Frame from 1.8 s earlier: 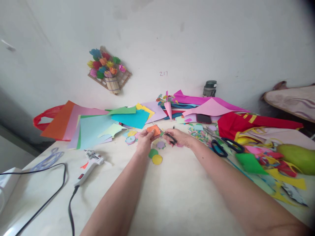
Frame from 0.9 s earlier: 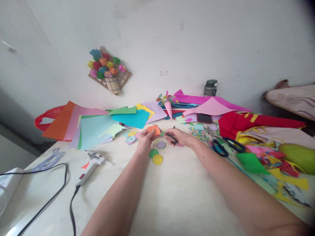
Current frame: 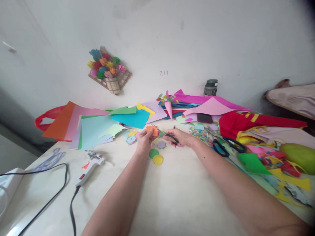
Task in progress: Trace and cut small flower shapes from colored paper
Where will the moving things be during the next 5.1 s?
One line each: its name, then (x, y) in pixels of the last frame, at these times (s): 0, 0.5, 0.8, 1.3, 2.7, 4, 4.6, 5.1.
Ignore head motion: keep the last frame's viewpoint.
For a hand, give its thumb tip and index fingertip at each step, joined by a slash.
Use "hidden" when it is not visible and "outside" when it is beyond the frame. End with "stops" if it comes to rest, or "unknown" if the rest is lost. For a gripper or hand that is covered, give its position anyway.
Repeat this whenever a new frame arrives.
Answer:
small orange paper piece: (153, 131) (153, 131) (153, 131) (153, 131) (163, 136) (154, 129) stops
small black-handled scissors: (167, 134) (167, 135) (167, 135) (167, 135) (170, 126) (167, 133) stops
left hand: (154, 129)/(154, 130) (155, 130)/(156, 130) (155, 129)/(155, 130) (154, 129)/(154, 131) (165, 135)/(161, 138) (155, 129)/(155, 129) stops
right hand: (165, 138)/(167, 139) (164, 138)/(167, 138) (164, 140)/(166, 138) (164, 139)/(166, 138) (166, 133)/(166, 126) (162, 138)/(166, 138) stops

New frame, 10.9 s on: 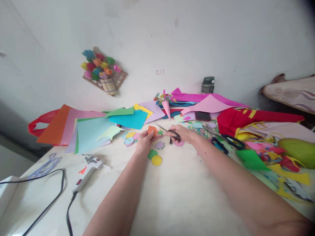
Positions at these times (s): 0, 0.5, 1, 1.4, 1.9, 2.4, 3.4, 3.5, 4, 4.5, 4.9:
small black-handled scissors: (169, 132) (168, 132) (167, 133) (167, 133) (166, 133) (167, 134) (166, 134) (167, 134) (177, 127) (182, 126) (178, 128)
left hand: (156, 131)/(154, 131) (155, 130)/(153, 134) (155, 131)/(156, 131) (156, 131)/(156, 132) (156, 132)/(157, 132) (155, 131)/(156, 130) (156, 131)/(157, 131) (156, 131)/(157, 131) (151, 129)/(151, 131) (152, 130)/(150, 131) (147, 131)/(147, 134)
right hand: (164, 134)/(169, 136) (165, 136)/(170, 136) (163, 139)/(166, 137) (162, 139)/(166, 138) (163, 138)/(166, 137) (163, 140)/(166, 138) (164, 141)/(167, 138) (164, 141)/(168, 139) (171, 130)/(176, 131) (173, 126)/(179, 129) (170, 130)/(177, 132)

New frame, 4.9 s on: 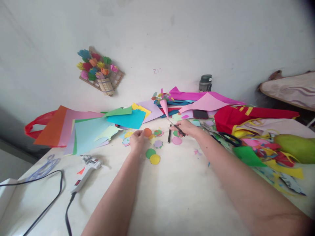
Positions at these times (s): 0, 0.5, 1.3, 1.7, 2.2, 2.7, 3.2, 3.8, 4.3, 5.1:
small black-handled scissors: (176, 127) (172, 129) (169, 129) (174, 125) (178, 122) (182, 125) (187, 127) (189, 131) stops
pink paper flower cutout: hidden hidden (138, 146) (138, 146) (138, 146) (137, 145) (137, 138) (142, 133) (140, 132) (135, 130)
left hand: (145, 130)/(145, 134) (144, 132)/(144, 136) (135, 134)/(133, 136) (134, 144)/(131, 144) (137, 147)/(133, 146) (136, 148)/(133, 147) (137, 140)/(133, 139) (144, 132)/(141, 134) (140, 131)/(139, 134) (135, 129)/(134, 131)
right hand: (168, 128)/(175, 131) (164, 132)/(172, 133) (162, 135)/(167, 132) (166, 128)/(171, 127) (171, 126)/(176, 125) (181, 128)/(183, 127) (188, 130)/(189, 125) (181, 126)/(184, 125) (157, 133)/(158, 132) (144, 136)/(147, 135)

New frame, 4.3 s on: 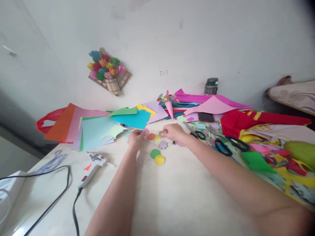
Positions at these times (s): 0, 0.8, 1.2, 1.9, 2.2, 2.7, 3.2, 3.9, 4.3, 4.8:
small orange paper piece: (151, 136) (149, 135) (152, 133) (169, 140) (168, 141) (167, 138) (167, 137) (168, 138) stops
pink paper flower cutout: (146, 132) (141, 129) (151, 132) (168, 139) (167, 139) (167, 137) (166, 136) (168, 137) stops
left hand: (145, 131)/(144, 133) (141, 128)/(140, 130) (147, 132)/(147, 134) (168, 136)/(164, 132) (169, 138)/(167, 139) (167, 135)/(163, 139) (157, 127)/(163, 135) (169, 136)/(164, 140) stops
right hand: (162, 134)/(163, 133) (149, 136)/(151, 135) (154, 134)/(152, 127) (166, 135)/(168, 137) (167, 136)/(167, 138) (169, 131)/(170, 136) (167, 135)/(170, 137) stops

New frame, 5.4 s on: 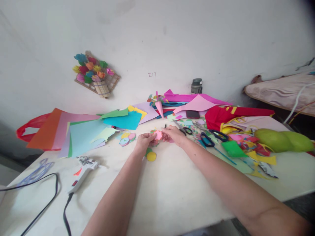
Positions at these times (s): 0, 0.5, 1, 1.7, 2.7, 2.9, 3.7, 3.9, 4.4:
small orange paper piece: (159, 136) (159, 136) (160, 136) (161, 138) (162, 148) (171, 154) (166, 150) stops
pink paper flower cutout: (159, 135) (159, 136) (160, 136) (161, 137) (162, 147) (171, 153) (166, 149) stops
black pen: (165, 127) (165, 127) (165, 127) (165, 127) (170, 118) (175, 119) (175, 134) (176, 130) (171, 138)
left hand: (158, 134)/(156, 138) (159, 135)/(157, 139) (159, 135)/(157, 138) (158, 136)/(155, 140) (162, 146)/(159, 150) (170, 151)/(168, 153) (163, 147)/(165, 149) (164, 145)/(165, 149) (166, 145)/(165, 148)
right hand: (160, 129)/(161, 134) (157, 133)/(162, 137) (157, 133)/(162, 137) (159, 133)/(163, 137) (169, 119)/(166, 117) (171, 119)/(170, 120) (167, 133)/(167, 133) (168, 129)/(166, 131) (166, 144)/(163, 134)

